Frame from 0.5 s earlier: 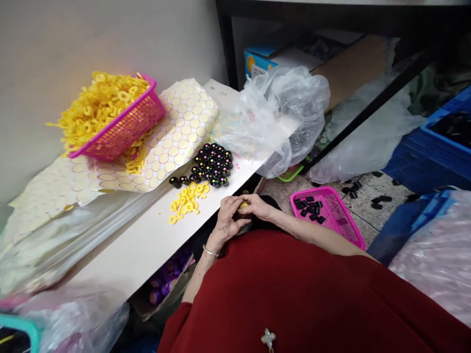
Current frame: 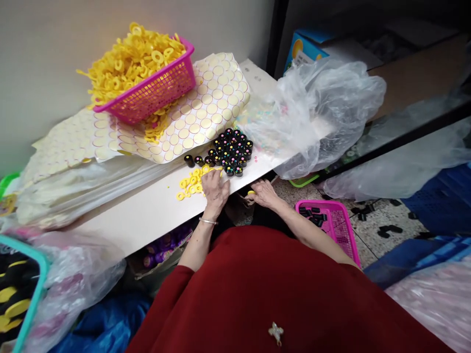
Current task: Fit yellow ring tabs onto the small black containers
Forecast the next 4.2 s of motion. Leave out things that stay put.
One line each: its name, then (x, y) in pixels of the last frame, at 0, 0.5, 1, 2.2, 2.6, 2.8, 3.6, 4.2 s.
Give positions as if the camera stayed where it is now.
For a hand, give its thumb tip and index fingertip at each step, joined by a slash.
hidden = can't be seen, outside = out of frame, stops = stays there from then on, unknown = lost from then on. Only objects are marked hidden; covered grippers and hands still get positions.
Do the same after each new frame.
small black container: (230, 172) (229, 172) (190, 201) (217, 190) (217, 189) (218, 192) (217, 188) (219, 188)
left hand: (226, 180)/(221, 172) (234, 173)/(229, 170) (195, 201)/(186, 198) (214, 184)/(217, 185) (214, 184)/(216, 184) (214, 184)/(217, 183) (217, 181)/(216, 184) (219, 187)/(219, 184)
right hand: (246, 196)/(251, 191) (239, 195)/(238, 197) (202, 197)/(208, 193) (222, 188)/(224, 193) (214, 179)/(219, 191) (215, 180)/(217, 188) (209, 190)/(216, 188) (213, 189)/(220, 185)

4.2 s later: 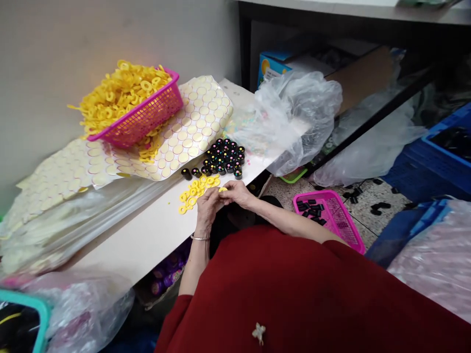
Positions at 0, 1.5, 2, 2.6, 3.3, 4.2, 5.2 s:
small black container: (222, 193) (276, 214) (272, 214) (251, 201) hidden hidden hidden
yellow ring tab: (223, 190) (277, 213) (272, 213) (251, 198) hidden hidden hidden
small black container: (238, 173) (238, 173) (238, 173) (238, 173) (236, 180) (219, 193) (224, 189)
left hand: (222, 192)/(221, 190) (285, 220)/(283, 212) (281, 222)/(280, 212) (223, 191)/(221, 189) (236, 191)/(232, 184) (226, 194)/(219, 188) (220, 197)/(217, 187)
right hand: (217, 194)/(222, 191) (277, 221)/(268, 208) (272, 215)/(264, 208) (247, 199)/(250, 193) (233, 183)/(234, 178) (229, 179)/(233, 181) (222, 192)/(220, 188)

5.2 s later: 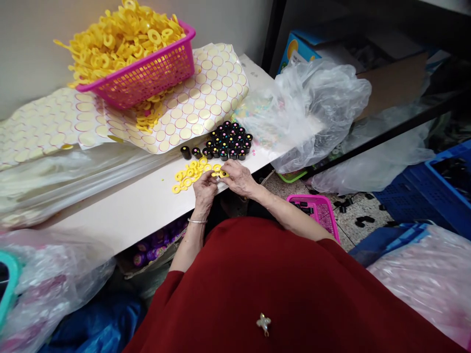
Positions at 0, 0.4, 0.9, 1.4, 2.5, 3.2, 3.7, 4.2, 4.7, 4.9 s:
small black container: (222, 176) (222, 175) (223, 176) (224, 178) (263, 190) (273, 195) (274, 203) (270, 204) (261, 200) (256, 195)
yellow ring tab: (222, 174) (221, 173) (224, 175) (225, 176) (266, 188) (276, 193) (277, 202) (273, 203) (267, 199) (259, 193)
left hand: (217, 183)/(215, 172) (219, 170)/(218, 171) (220, 169)/(221, 171) (221, 169)/(221, 173) (265, 195)/(266, 185) (280, 203)/(277, 189) (280, 213)/(282, 201) (279, 215)/(277, 205) (261, 207)/(259, 192) (220, 177)/(218, 174)
right hand: (220, 178)/(219, 173) (220, 176)/(218, 174) (222, 168)/(221, 172) (222, 168)/(220, 173) (265, 192)/(263, 183) (283, 192)/(271, 187) (285, 194)/(268, 193) (271, 207)/(261, 197) (261, 202)/(256, 192) (252, 196)/(253, 188)

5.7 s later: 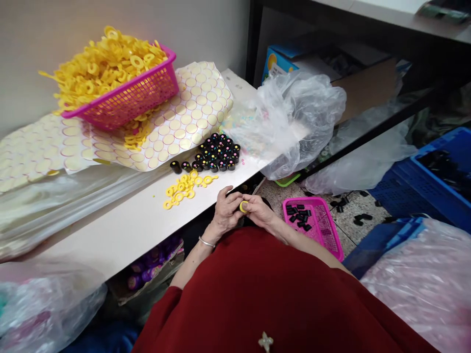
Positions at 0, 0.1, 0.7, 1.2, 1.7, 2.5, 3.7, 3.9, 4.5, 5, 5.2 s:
yellow ring tab: (244, 207) (241, 204) (242, 196) hidden hidden hidden hidden hidden hidden hidden hidden
small black container: hidden hidden hidden hidden (244, 184) (254, 182) (234, 174) stops
yellow ring tab: hidden hidden hidden hidden (244, 180) (254, 179) (233, 172) stops
left hand: (245, 207)/(245, 200) (243, 206)/(243, 200) (209, 194)/(208, 191) (208, 177)/(210, 180) (240, 175)/(239, 179) (236, 165)/(230, 164) (227, 179)/(227, 170) (228, 172)/(230, 173) stops
right hand: (241, 205)/(237, 202) (238, 202)/(236, 202) (238, 199)/(241, 191) (237, 187)/(233, 182) (242, 185)/(238, 174) (252, 183)/(251, 177) (235, 176)/(229, 172) (235, 176)/(231, 174) (233, 178)/(228, 171) (235, 169)/(229, 170) (233, 170)/(228, 171)

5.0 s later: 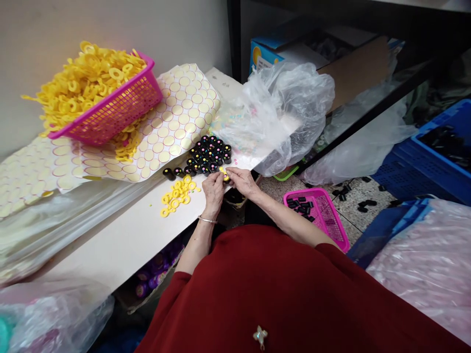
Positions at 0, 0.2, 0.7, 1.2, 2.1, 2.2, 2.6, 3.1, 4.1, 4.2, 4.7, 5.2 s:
small black container: (226, 178) (226, 179) (226, 180) (226, 180) (231, 185) (234, 186) (242, 196) (234, 197) (221, 188) (220, 187) (218, 184) (216, 184)
yellow ring tab: (225, 176) (225, 177) (226, 178) (225, 178) (232, 182) (235, 183) (244, 192) (247, 174) (238, 166) stops
handful of tiny colorful beads: hidden hidden hidden hidden hidden hidden hidden (234, 197) (221, 187) (221, 187) (219, 183) (226, 184)
left hand: (222, 173)/(225, 172) (221, 173)/(225, 173) (222, 173)/(226, 175) (221, 172)/(224, 174) (239, 187)/(232, 178) (241, 189)/(235, 181) (250, 202)/(243, 189) (243, 203)/(235, 191) (229, 191)/(220, 182) (228, 192)/(220, 183) (223, 187)/(217, 179) (228, 187)/(234, 179)
right hand: (226, 172)/(221, 173) (225, 173)/(220, 174) (224, 169)/(223, 176) (224, 170)/(225, 175) (233, 175)/(231, 179) (236, 177)/(234, 182) (242, 192)/(242, 190) (245, 169)/(249, 171) (232, 172)/(228, 180) (230, 177)/(229, 181) (236, 170)/(235, 172) (233, 161)/(222, 174)

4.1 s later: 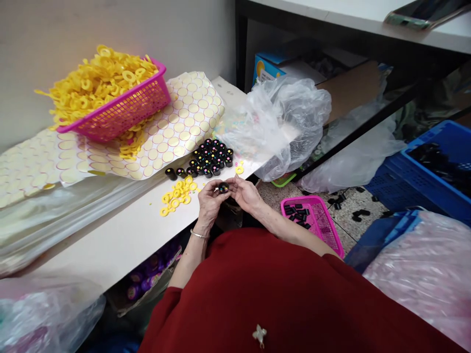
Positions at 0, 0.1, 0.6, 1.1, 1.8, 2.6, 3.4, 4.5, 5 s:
small black container: (222, 188) (222, 188) (219, 185) (218, 185) (215, 184) hidden (220, 182) (219, 177) (219, 178)
handful of tiny colorful beads: (223, 187) (222, 188) (220, 184) (227, 185) (237, 185) (245, 191) (243, 181) hidden hidden
clear plastic bag of colorful beads: (255, 130) (255, 130) (255, 130) (255, 130) (255, 130) (255, 130) (255, 130) (255, 125) (265, 117)
left hand: (231, 192)/(222, 182) (230, 192)/(222, 183) (224, 188)/(219, 180) (229, 188)/(236, 180) (224, 187)/(216, 180) (242, 186)/(242, 187) (215, 182)/(210, 179) (223, 180)/(220, 176) (224, 180)/(219, 176)
right hand: (234, 173)/(229, 181) (232, 178)/(231, 182) (237, 172)/(236, 174) (236, 163)/(223, 175) (248, 168)/(232, 172) (251, 170)/(232, 172) (240, 172)/(237, 167) (283, 116)/(279, 121) (236, 129)/(234, 130)

